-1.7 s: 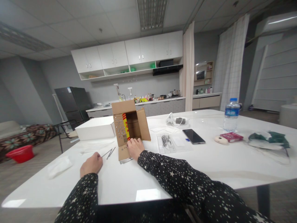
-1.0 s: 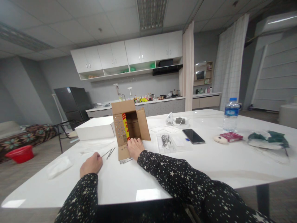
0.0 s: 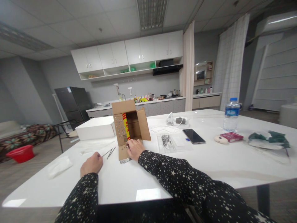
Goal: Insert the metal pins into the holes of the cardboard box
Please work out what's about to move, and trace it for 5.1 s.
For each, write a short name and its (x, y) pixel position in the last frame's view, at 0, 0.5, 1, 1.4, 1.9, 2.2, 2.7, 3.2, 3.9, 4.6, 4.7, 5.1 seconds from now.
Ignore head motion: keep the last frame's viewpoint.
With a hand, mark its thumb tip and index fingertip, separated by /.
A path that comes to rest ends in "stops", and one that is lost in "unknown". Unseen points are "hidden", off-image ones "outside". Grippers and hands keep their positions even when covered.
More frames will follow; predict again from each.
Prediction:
right hand: (129, 148)/(127, 146) (128, 147)/(127, 146) (124, 149)/(123, 148) (124, 160)/(122, 158) (125, 166)/(125, 163) (126, 165)/(126, 162) (126, 164)/(126, 161) (124, 164)/(126, 161) (124, 155)/(124, 152) (125, 151)/(123, 143) (125, 151)/(123, 142) (125, 151)/(125, 145)

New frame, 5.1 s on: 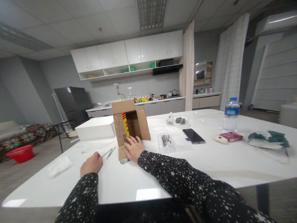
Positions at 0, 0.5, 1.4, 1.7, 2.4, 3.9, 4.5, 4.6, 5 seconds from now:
right hand: (125, 151)/(125, 145) (127, 148)/(128, 147) (129, 145)/(128, 145) (127, 145)/(127, 145) (127, 150)/(125, 148) (125, 166)/(123, 164) stops

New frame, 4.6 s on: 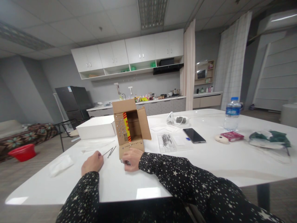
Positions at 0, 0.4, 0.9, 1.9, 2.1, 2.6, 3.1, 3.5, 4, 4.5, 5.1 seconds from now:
right hand: (125, 167)/(127, 165) (126, 166)/(126, 164) (125, 166)/(124, 164) (124, 167)/(124, 165) (124, 168)/(123, 166) (125, 165)/(124, 163) (125, 163)/(122, 159) (125, 164)/(122, 161) stops

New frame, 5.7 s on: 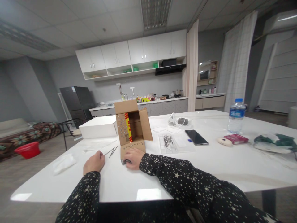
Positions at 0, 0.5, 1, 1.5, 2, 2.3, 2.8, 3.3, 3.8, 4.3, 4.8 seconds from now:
long metal pin: (109, 152) (108, 153) (106, 154) (101, 155) (100, 156) stops
left hand: (102, 156)/(103, 158) (101, 157)/(102, 158) (99, 158)/(100, 159) (94, 159)/(96, 160) (93, 160)/(94, 161) stops
right hand: (127, 164)/(124, 162) (129, 153)/(128, 150) (130, 147)/(130, 146) (125, 149)/(126, 148) (124, 149)/(125, 148) (123, 149)/(125, 148) (122, 150)/(124, 148) (123, 150)/(124, 149) (123, 149)/(124, 149) (122, 149)/(123, 149) (122, 153)/(121, 149)

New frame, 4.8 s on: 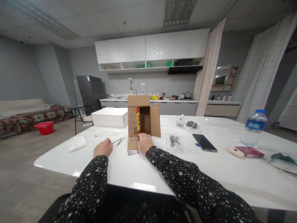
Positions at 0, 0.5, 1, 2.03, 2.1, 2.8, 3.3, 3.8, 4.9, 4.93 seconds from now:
right hand: (139, 141)/(138, 138) (139, 140)/(138, 139) (139, 138)/(137, 137) (132, 149)/(131, 149) (131, 149)/(131, 149) (132, 155)/(130, 153) (132, 158)/(131, 157) (133, 157)/(132, 157) stops

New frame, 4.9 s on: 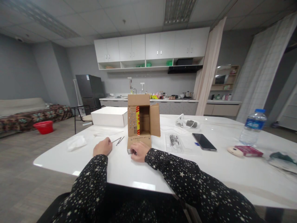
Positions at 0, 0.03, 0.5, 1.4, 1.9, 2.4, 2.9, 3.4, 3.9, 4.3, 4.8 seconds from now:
small metal pin: hidden hidden hidden (132, 149) (132, 143) (132, 143) (131, 145) (132, 145) (132, 143) (132, 141) (131, 139)
right hand: (133, 155)/(133, 154) (133, 155)/(133, 154) (133, 155)/(134, 154) (134, 152)/(132, 151) (135, 146)/(133, 145) (133, 146)/(132, 144) (132, 148)/(131, 146) (132, 147)/(131, 145) (133, 145)/(131, 144) (133, 142)/(131, 142) (134, 141)/(130, 140)

